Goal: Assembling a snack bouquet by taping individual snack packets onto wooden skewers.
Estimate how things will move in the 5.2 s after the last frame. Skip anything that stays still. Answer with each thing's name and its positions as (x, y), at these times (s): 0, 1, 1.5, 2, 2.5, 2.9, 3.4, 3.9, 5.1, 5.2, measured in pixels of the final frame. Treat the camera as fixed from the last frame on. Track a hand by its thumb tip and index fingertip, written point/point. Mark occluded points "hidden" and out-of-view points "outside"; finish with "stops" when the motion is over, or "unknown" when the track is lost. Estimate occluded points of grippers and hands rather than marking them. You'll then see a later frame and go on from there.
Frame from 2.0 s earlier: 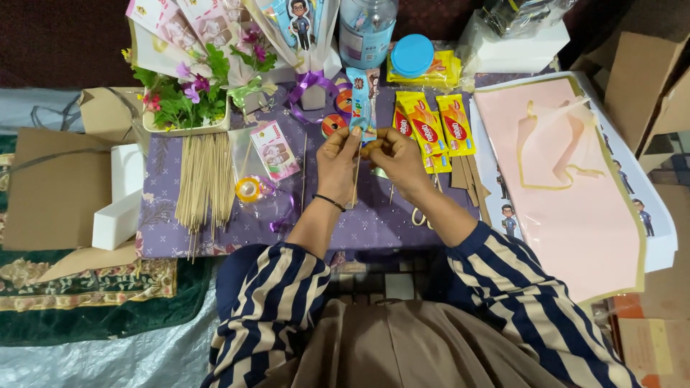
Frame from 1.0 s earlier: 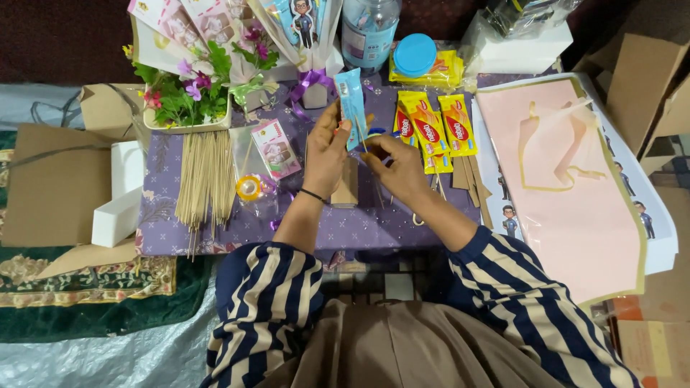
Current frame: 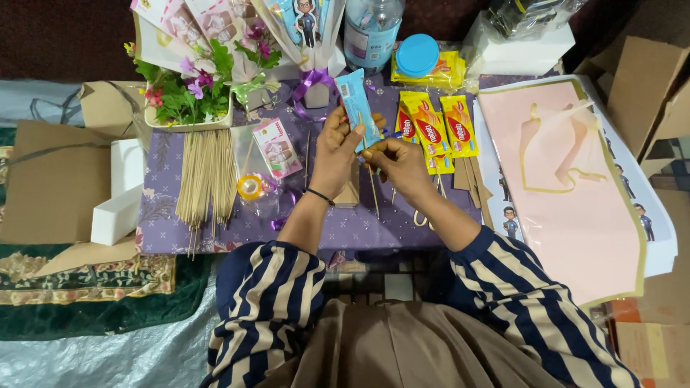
light blue snack packet on a wooden skewer: (358, 109) (369, 110) (361, 111) (358, 110) (366, 109) (374, 105) (372, 110) (393, 125) (403, 125) (405, 127)
left hand: (361, 127)/(353, 103) (366, 143)/(355, 110) (360, 143)/(348, 105) (359, 152)/(333, 108) (377, 139)/(371, 125) (379, 141)/(373, 131) (382, 142)/(376, 135) (378, 152)/(376, 145) (388, 156)/(388, 152) (394, 160)/(390, 150)
right hand: (367, 155)/(368, 156) (379, 143)/(387, 138) (370, 151)/(371, 142) (366, 152)/(367, 139) (378, 138)/(378, 131) (380, 139)/(382, 139) (377, 140)/(379, 137) (396, 116)/(397, 99) (418, 102)/(407, 116) (425, 101)/(416, 118)

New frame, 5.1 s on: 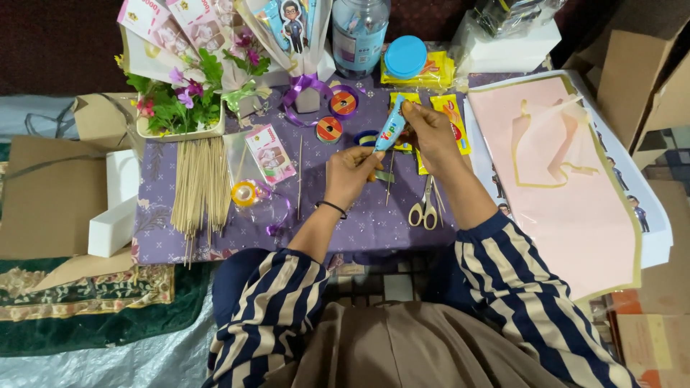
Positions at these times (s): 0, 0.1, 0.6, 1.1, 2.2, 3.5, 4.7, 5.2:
left hand: (378, 156)/(378, 152) (384, 159)/(380, 150) (382, 153)/(388, 155) (380, 153)/(380, 160) (386, 154)/(383, 143) (377, 151)/(372, 138) (369, 144)/(376, 146) (380, 149)/(384, 159)
right hand: (405, 101)/(395, 116) (412, 100)/(404, 117) (413, 98)/(404, 117) (411, 98)/(402, 122) (419, 102)/(406, 82) (402, 114)/(395, 90) (405, 104)/(409, 82) (415, 99)/(414, 113)

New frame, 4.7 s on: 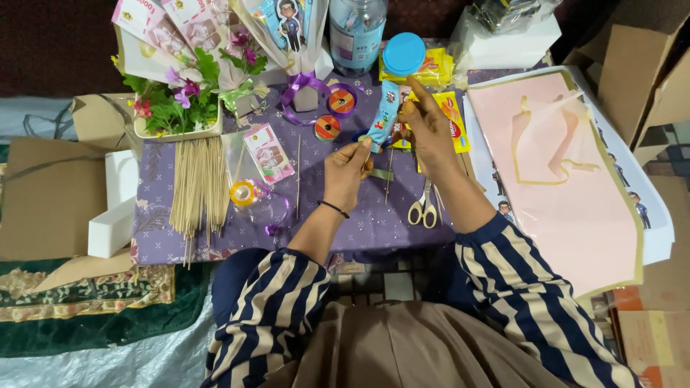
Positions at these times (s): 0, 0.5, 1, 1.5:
light blue snack packet on a wooden skewer: (384, 114) (399, 123) (376, 113) (373, 114)
left hand: (368, 142)/(375, 144) (379, 147)/(383, 157) (362, 138)/(366, 141) (366, 146)/(360, 132)
right hand: (404, 102)/(407, 80) (414, 96)/(413, 111) (376, 125)/(381, 135) (376, 124)/(378, 142)

